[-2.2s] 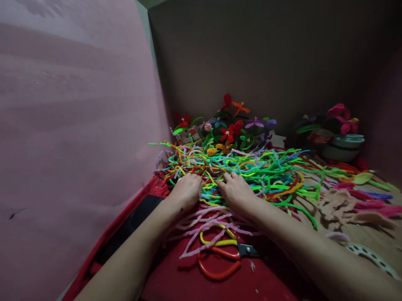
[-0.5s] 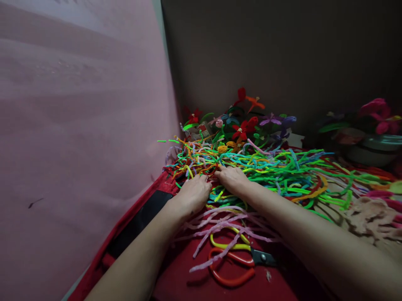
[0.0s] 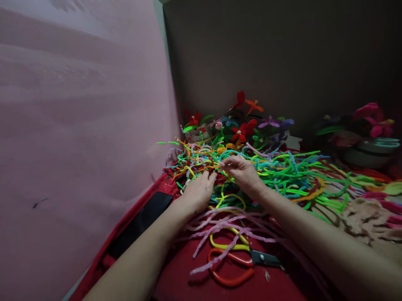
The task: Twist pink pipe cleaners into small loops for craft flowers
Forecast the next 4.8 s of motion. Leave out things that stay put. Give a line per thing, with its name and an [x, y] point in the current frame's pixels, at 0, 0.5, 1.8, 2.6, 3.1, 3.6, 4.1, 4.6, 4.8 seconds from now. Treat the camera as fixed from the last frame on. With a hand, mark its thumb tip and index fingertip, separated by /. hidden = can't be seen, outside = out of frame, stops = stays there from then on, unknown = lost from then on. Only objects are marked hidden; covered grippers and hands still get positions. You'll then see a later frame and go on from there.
pink pipe cleaner: [222, 168] [265, 153] [320, 221] [310, 196] [326, 196] [339, 207] [332, 197] [312, 191] [309, 192]
left hand: [210, 186]/[216, 176] [213, 183]/[218, 176] [299, 237]/[291, 249] [292, 232]/[277, 235] [284, 223]/[277, 227] [286, 233]/[277, 239] [286, 232]/[276, 235] [285, 234]/[276, 238] [284, 241]/[276, 245]
right hand: [221, 166]/[221, 169] [279, 146]/[284, 146] [344, 180]/[351, 186] [342, 184]/[328, 186] [292, 216]/[287, 216] [291, 230]/[294, 229] [287, 227]/[282, 229] [284, 223]/[279, 228] [288, 218]/[287, 224]

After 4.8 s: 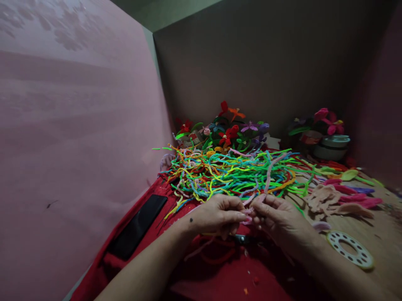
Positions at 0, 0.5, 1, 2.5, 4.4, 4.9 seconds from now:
pink pipe cleaner: hidden hidden hidden [197, 160] [292, 184] [305, 192]
left hand: [250, 219]/[247, 224] [194, 165]/[196, 165] [192, 151]/[190, 154] [200, 168]/[197, 151] [248, 197]/[245, 201] [261, 200]/[258, 202]
right hand: [254, 201]/[255, 207] [253, 199]/[254, 203] [251, 201]/[252, 204] [200, 163]/[200, 163] [346, 202]/[346, 208] [362, 203]/[355, 204]

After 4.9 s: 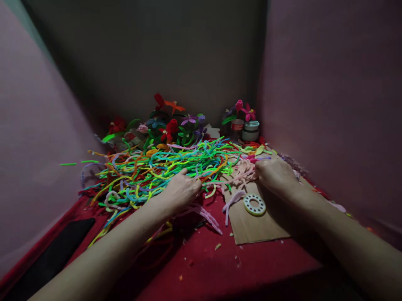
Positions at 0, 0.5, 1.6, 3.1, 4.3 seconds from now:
pink pipe cleaner: [229, 173] [201, 180] [170, 195] hidden hidden
tangled pile of multicolored pipe cleaners: [165, 169] [165, 169] [165, 169] [169, 169] [174, 171]
left hand: [197, 190]/[196, 193] [159, 184]/[162, 186] [162, 200]/[160, 197] [166, 183]/[167, 186] [166, 176]/[169, 175]
right hand: [261, 171]/[259, 173] [231, 180]/[231, 186] [178, 193]/[182, 197] [185, 191]/[176, 182] [184, 193]/[180, 191]

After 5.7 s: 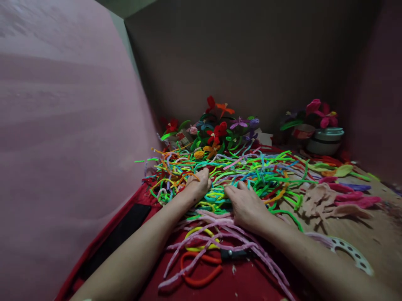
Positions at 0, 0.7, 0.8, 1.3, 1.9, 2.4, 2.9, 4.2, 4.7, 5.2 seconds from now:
pink pipe cleaner: hidden hidden hidden hidden hidden hidden hidden [173, 160] [160, 157] [121, 130]
left hand: [209, 181]/[209, 179] [184, 164]/[187, 164] [163, 152]/[166, 152] [187, 186]/[190, 179] [185, 185]/[188, 177] [181, 166]/[181, 176] [172, 155]/[172, 151] [176, 159]/[174, 157] [155, 152]/[155, 153] [109, 136]/[108, 135]
right hand: [231, 208]/[226, 199] [233, 207]/[225, 198] [233, 207]/[224, 196] [234, 208]/[221, 192] stops

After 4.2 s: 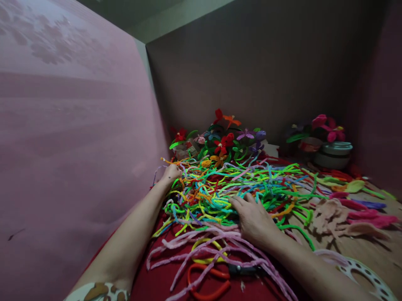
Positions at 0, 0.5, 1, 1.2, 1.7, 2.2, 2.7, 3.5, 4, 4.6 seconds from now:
pink pipe cleaner: [181, 168] [169, 165] [138, 139] [177, 154] [264, 192] [251, 229] [236, 226] [234, 226] [240, 198] [290, 211]
left hand: [184, 167]/[182, 165] [165, 159]/[165, 161] [127, 145]/[127, 144] [164, 150]/[161, 151] [240, 206]/[237, 210] [217, 230]/[212, 238] [191, 225]/[193, 231] [194, 219]/[188, 227] [199, 205]/[199, 204] [244, 213]/[237, 216]
right hand: [242, 218]/[228, 201] [243, 218]/[228, 201] [242, 216]/[229, 202] [243, 216]/[229, 199] [268, 192]/[256, 195] [275, 198]/[276, 202] [266, 211]/[265, 213] [270, 207]/[270, 205] [289, 194]/[293, 203] [352, 206]/[360, 213]

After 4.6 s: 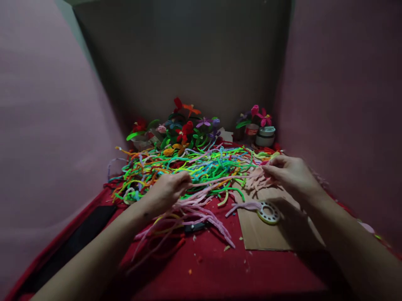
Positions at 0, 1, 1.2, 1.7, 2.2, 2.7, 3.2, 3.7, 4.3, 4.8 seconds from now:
pink pipe cleaner: [225, 178] [192, 191] hidden hidden hidden hidden hidden hidden hidden hidden
tangled pile of multicolored pipe cleaners: [188, 169] [188, 169] [188, 169] [183, 169] [188, 165] [188, 166] [188, 167] [189, 164] [191, 160] [189, 160]
pale pink pipe cleaner: hidden hidden hidden hidden [180, 176] [191, 178] [195, 178] [188, 168] [180, 155] [180, 154]
left hand: [192, 186]/[188, 190] [178, 202]/[176, 202] [182, 211]/[185, 199] [204, 174]/[206, 167] [191, 160]/[195, 159] [199, 164]/[200, 156] [195, 188]/[196, 161] unknown
right hand: [260, 167]/[263, 170] [202, 214]/[197, 202] [205, 203]/[200, 199] [205, 208]/[206, 210] [203, 204]/[202, 201] [198, 208]/[196, 196] [199, 209]/[197, 198] [200, 202]/[196, 195] [199, 205]/[195, 201] [200, 207]/[196, 203]

